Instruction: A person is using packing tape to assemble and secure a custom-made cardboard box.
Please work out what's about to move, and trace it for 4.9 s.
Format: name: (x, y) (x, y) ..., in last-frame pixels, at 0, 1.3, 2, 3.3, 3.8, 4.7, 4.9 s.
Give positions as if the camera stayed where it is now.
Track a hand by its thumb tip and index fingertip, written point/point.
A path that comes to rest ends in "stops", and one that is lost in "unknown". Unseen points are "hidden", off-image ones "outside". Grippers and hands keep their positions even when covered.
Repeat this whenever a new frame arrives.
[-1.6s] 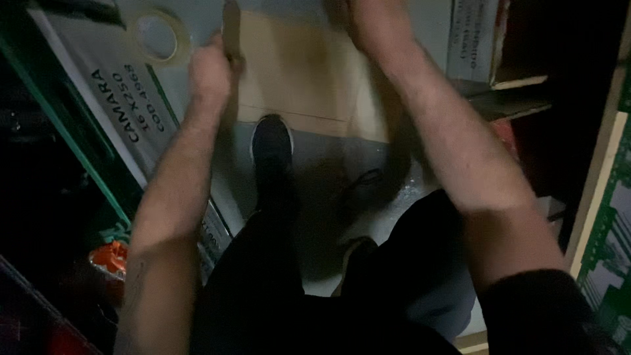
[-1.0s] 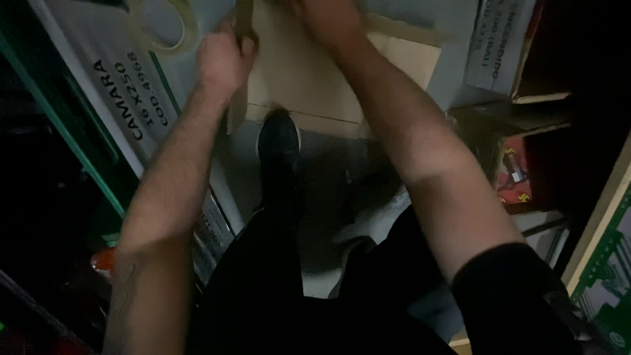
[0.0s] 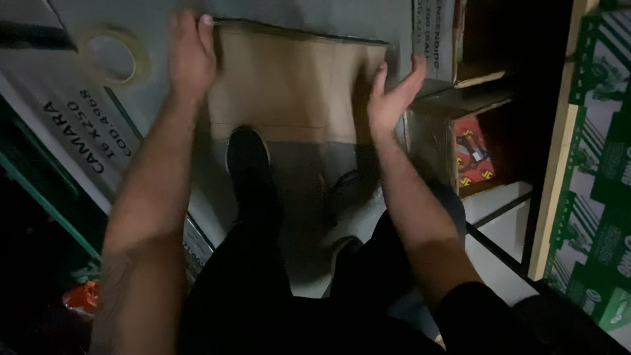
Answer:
long cardboard strip with black printed side: (301, 32) (288, 26) (286, 30) stops
left hand: (206, 15)/(204, 24) (208, 10)/outside (200, 10)/(204, 6) (196, 1)/(200, 20) outside/(196, 19) outside/(194, 16) outside/(195, 13)
right hand: (384, 68)/(413, 59) (329, 61)/(364, 26) (340, 46)/(348, 33) (338, 33)/(352, 37) (337, 34)/(351, 34) (345, 30)/(346, 37) (344, 31)/(347, 35)

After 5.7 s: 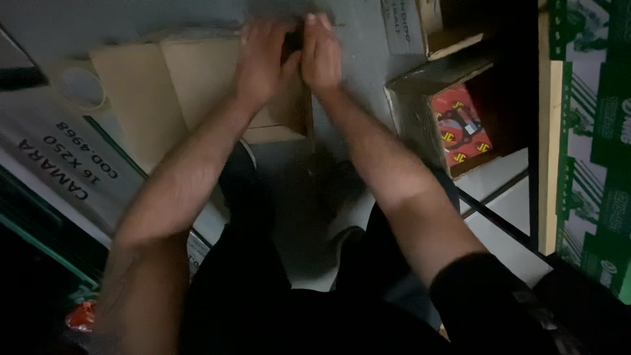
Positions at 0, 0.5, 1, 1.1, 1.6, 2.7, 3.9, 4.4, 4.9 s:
large creased cardboard sheet with side flaps: (225, 91) (233, 96) (208, 97) (198, 99) (198, 104) (228, 148) stops
long cardboard strip with black printed side: (225, 33) (226, 30) (220, 30) (213, 31) (214, 30) (225, 20) (191, 110) (165, 100) (142, 102)
black-handled scissors: (330, 180) (330, 180) (330, 180) (330, 180) (316, 172) (335, 178) (295, 185) (285, 189) (217, 235)
left hand: (303, 50)/(298, 29) (316, 49)/(296, 26) (309, 49)/(295, 26) (310, 48)/(294, 22) (309, 51)/(293, 26) (287, 6)/(286, 17) (223, 57)/(232, 50) (187, 35)/(193, 45) (118, 41)/(125, 58)
right hand: (312, 18)/(304, 36) (328, 25)/outside (315, 187)/(317, 184) (314, 190)/(319, 184) (314, 176)/(320, 174) (315, 205)/(325, 197) (318, 179)/(317, 164) (318, 190)/(323, 187) (286, 204)/(304, 188)

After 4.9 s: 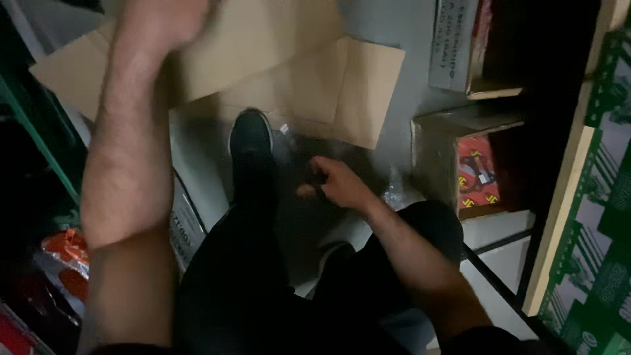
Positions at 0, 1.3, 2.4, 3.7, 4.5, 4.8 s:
long cardboard strip with black printed side: (197, 57) (214, 80) (209, 84) (220, 84) stops
black-handled scissors: (301, 163) (309, 136) (305, 141) (309, 147) stops
left hand: outside/(198, 12) (259, 9)/(250, 16) (256, 13)/(245, 21) (280, 29)/(277, 31) (291, 52)/(279, 65) (289, 53)/(281, 59)
right hand: (298, 196)/(319, 185) (305, 174)/(314, 168) (301, 174)/(314, 181) (302, 178)/(319, 189) (306, 176)/(305, 189) (305, 177)/(312, 189)

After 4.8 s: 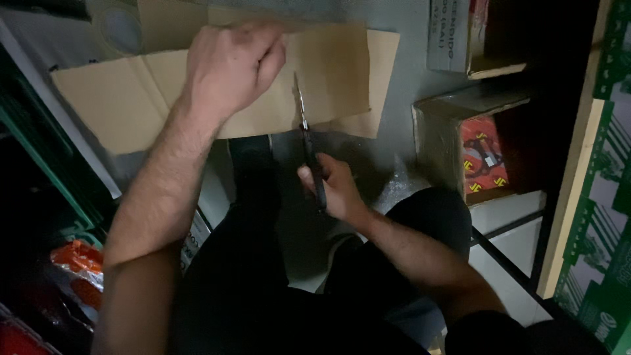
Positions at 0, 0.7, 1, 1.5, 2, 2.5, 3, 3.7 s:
long cardboard strip with black printed side: (212, 89) (220, 99) (219, 100) (222, 111) (168, 112) (161, 108) (206, 97) (245, 63)
black-handled scissors: (308, 141) (310, 139) (307, 138) (311, 138) (315, 120) (315, 99) (325, 175) (307, 174)
small cardboard offcut: hidden hidden hidden hidden (342, 73) (307, 191) (330, 222) (330, 222)
left hand: (276, 47)/(268, 54) (284, 58)/(287, 46) (278, 54)/(286, 37) (287, 73)/(300, 32) (258, 42)/(256, 35) (227, 24)/(223, 10) (289, 88)/(297, 76) (329, 86)/(324, 101)
right hand: (303, 174)/(311, 185) (306, 175)/(311, 184) (299, 176)/(308, 184) (302, 171)/(310, 182) (313, 150)/(321, 127) (331, 118)/(334, 110) (335, 178)/(340, 181) (320, 99)/(332, 100)

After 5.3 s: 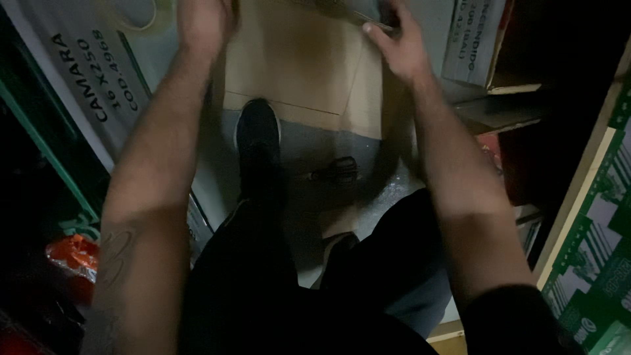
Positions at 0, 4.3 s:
long cardboard strip with black printed side: (320, 7) (351, 2)
left hand: outside/(228, 1) outside
right hand: (369, 31)/(381, 2) (376, 20)/(378, 5)

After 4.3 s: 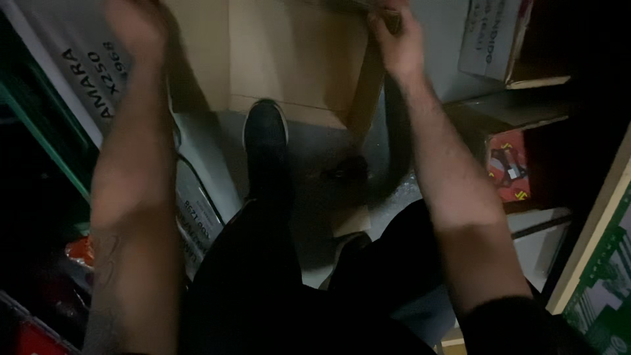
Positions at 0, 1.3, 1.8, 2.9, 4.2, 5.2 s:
large creased cardboard sheet with side flaps: (291, 61) (294, 76) stops
long cardboard strip with black printed side: (340, 4) (296, 15) stops
roll of clear packing tape: hidden (323, 131) (348, 129) (376, 116) (384, 118) (360, 118)
left hand: (133, 0)/outside (307, 90)/(313, 118) (321, 96)/(327, 106) (332, 145)/(322, 152) (341, 142)/(340, 138) (316, 133)/(318, 126)
right hand: (375, 18)/(375, 2) (329, 162)/(340, 113) (341, 164)/(366, 119) (411, 113)/(397, 94) (424, 107)/(411, 121) (375, 128)/(383, 119)

